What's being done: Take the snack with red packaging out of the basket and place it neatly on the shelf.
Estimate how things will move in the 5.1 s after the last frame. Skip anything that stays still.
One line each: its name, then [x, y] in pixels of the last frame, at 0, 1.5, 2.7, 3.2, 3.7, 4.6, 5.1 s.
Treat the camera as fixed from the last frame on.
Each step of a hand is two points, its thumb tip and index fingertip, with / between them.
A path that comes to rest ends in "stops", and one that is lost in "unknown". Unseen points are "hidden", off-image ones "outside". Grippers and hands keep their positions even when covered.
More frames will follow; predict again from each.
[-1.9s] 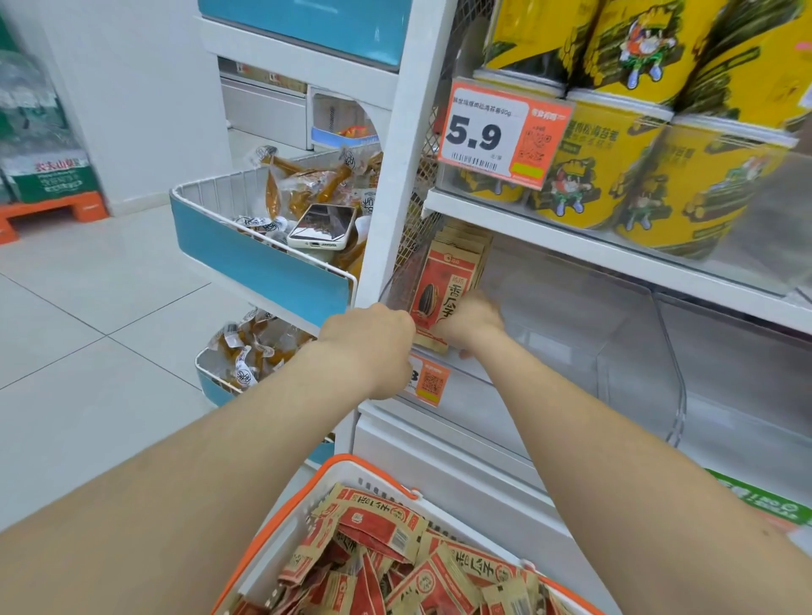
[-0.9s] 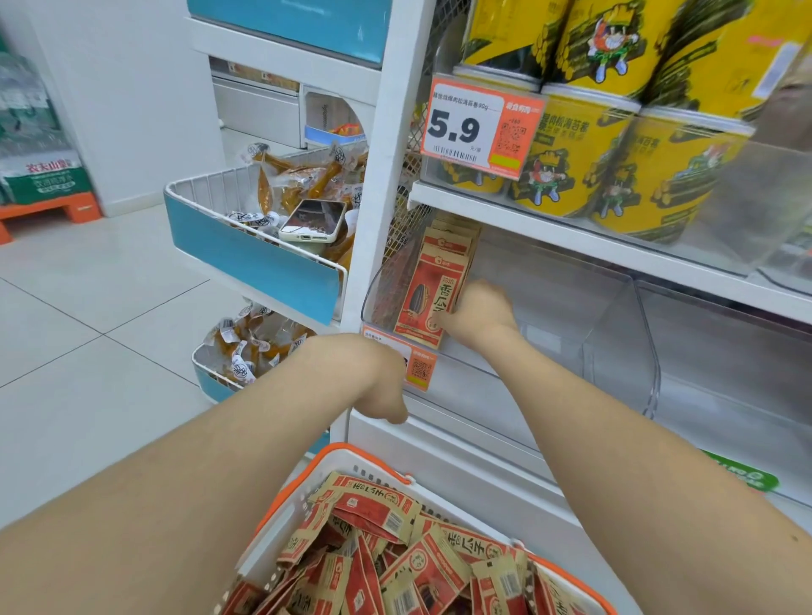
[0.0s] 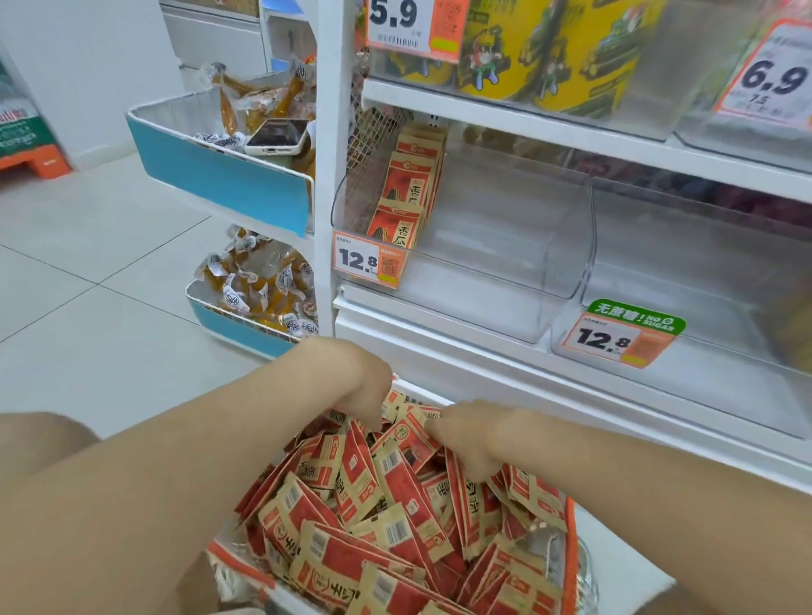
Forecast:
red and tan sunflower seed packet: hidden [417, 211] [390, 215] [397, 206] [396, 190] [392, 190] [403, 183]
left hand: [382, 424]/[363, 405] [405, 192]/[394, 196] [339, 221]/[357, 221] [349, 220]/[363, 218] [349, 221]/[364, 222] [374, 255]/[353, 252] [412, 379]/[383, 369]
right hand: [465, 467]/[445, 445] [447, 190]/[437, 215] [380, 253]/[386, 240] [374, 240]/[407, 216] [380, 212]/[428, 168] [416, 200]/[422, 209] [505, 436]/[481, 413]

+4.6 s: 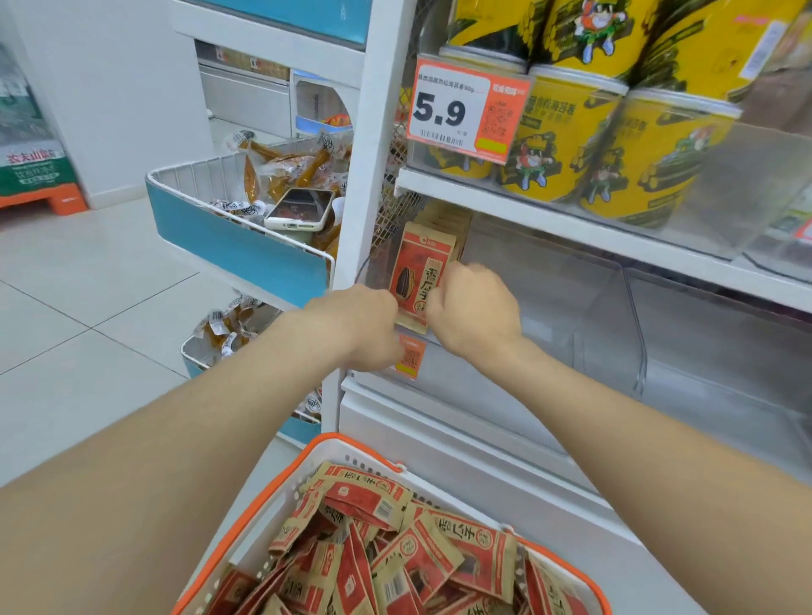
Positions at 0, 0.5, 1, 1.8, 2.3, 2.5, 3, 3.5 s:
red and tan sunflower seed packet: [419, 275] [436, 276] [436, 276] [436, 276] [436, 276] [436, 276] [436, 276] hidden
red and tan sunflower seed packet: [548, 590] [548, 590] outside [465, 407] [430, 367] [421, 354] [455, 278] [409, 280]
left hand: [395, 346]/[374, 344] [432, 501]/[397, 479] [475, 537]/[460, 501] [480, 348]/[499, 366] [372, 307]/[412, 328] [365, 290]/[405, 314] [403, 307]/[395, 322] [397, 331]/[383, 325]
right hand: [444, 286]/[449, 295] [540, 577]/[508, 536] outside/[517, 567] [515, 356]/[530, 320] [463, 360]/[466, 360] [444, 348]/[449, 331] [477, 290]/[475, 275] [419, 292]/[435, 300]

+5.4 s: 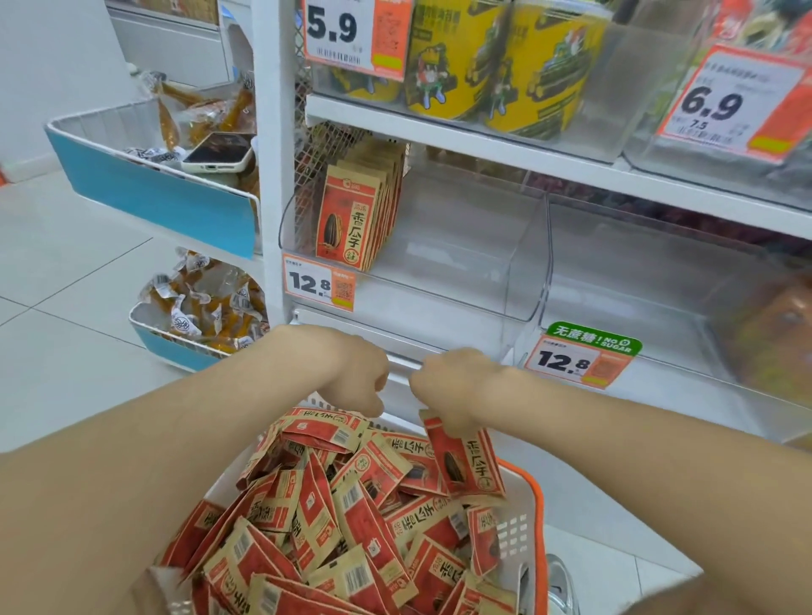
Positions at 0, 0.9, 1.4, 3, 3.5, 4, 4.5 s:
red and tan sunflower seed packet: [462, 454] [377, 230] [346, 202] [331, 245] [330, 229] stops
red and tan sunflower seed packet: [374, 468] [374, 468] [374, 468] [374, 468] [361, 471] [373, 465] [373, 314]
left hand: [379, 406]/[361, 389] [349, 187]/[355, 210] [291, 260]/[295, 250] [314, 294]/[306, 287] unknown
right hand: [445, 406]/[444, 399] [387, 209]/[394, 220] [352, 197]/[361, 193] [346, 309]/[371, 307] [369, 525]/[354, 480] [359, 423]/[358, 434] [386, 305]/[348, 336]

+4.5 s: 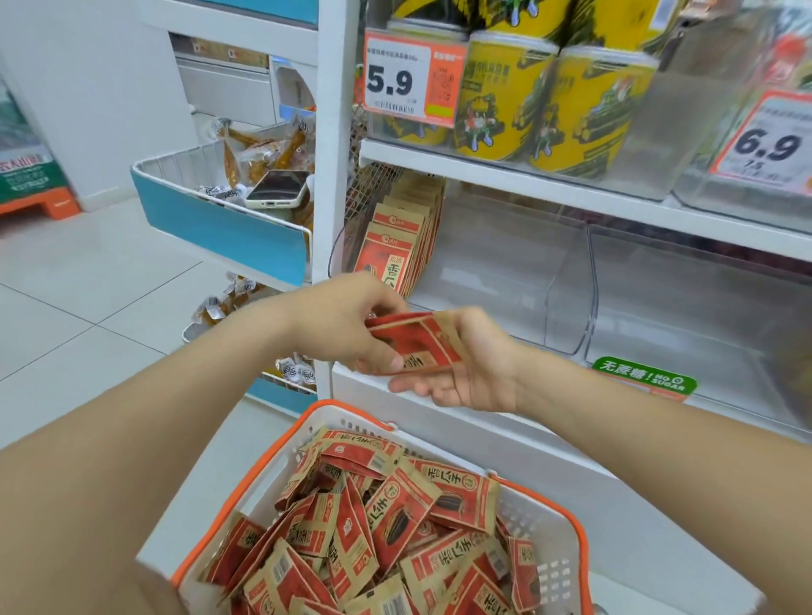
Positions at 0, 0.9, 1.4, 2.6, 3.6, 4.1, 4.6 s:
red and tan sunflower seed packet: [416, 342] [370, 278] [402, 247] [387, 261] [387, 264] [375, 248] [375, 248]
left hand: [403, 363]/[410, 341] [398, 241]/[390, 254] [346, 274]/[338, 293] [369, 261]/[377, 212] [368, 263]/[377, 231] unknown
right hand: [430, 335]/[393, 365] [400, 267]/[400, 262] [430, 245]/[429, 249] [385, 303]/[388, 293] [432, 257]/[426, 257] [434, 489]/[432, 479] [420, 515]/[438, 513]

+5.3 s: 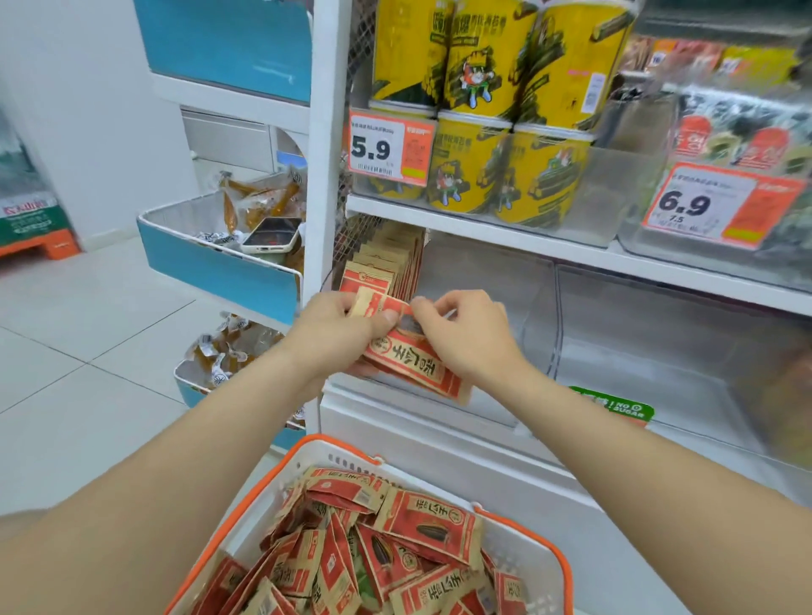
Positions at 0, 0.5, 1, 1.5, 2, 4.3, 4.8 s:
red and tan sunflower seed packet: [410, 349] [412, 292] [421, 286] [415, 280] [384, 286] [349, 300] [349, 300]
red and tan sunflower seed packet: [509, 592] [509, 592] [509, 592] [509, 592] [509, 592] [452, 563] [428, 393]
left hand: [395, 314]/[395, 318] [366, 272]/[368, 290] [402, 280]/[407, 303] [403, 287]/[414, 296] [372, 305]/[390, 301] [391, 521]/[395, 492] [424, 317]/[448, 355]
right hand: [420, 297]/[428, 328] [423, 274]/[434, 288] [444, 258]/[445, 263] [450, 269]/[442, 285] [398, 289]/[416, 260] [463, 521]/[458, 521] [466, 341]/[476, 325]

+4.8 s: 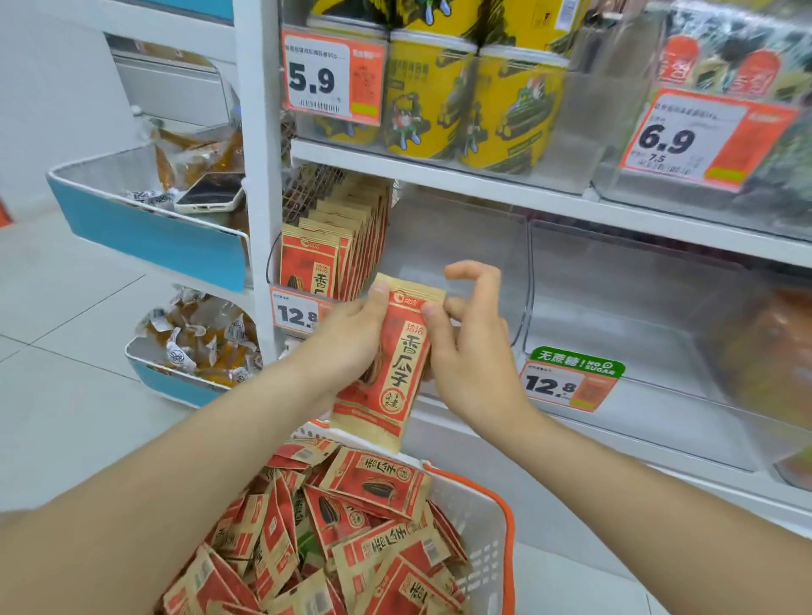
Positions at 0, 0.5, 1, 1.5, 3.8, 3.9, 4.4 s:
red and tan sunflower seed packet: [388, 361] [368, 325] [420, 272] [407, 234] [398, 232] stops
red and tan sunflower seed packet: [409, 559] [409, 559] [409, 559] hidden [343, 592] [359, 530] [372, 307]
left hand: [384, 279]/[412, 319] [308, 265]/[367, 282] [358, 264]/[363, 267] [356, 275]/[348, 272] [333, 427]/[356, 375] [327, 428]/[350, 389] [383, 332]/[379, 313]
right hand: [430, 303]/[440, 285] [397, 309]/[407, 309] [442, 257]/[426, 280] [420, 246]/[429, 234] [349, 515]/[357, 511] [362, 443]/[350, 448] [404, 296]/[371, 322]

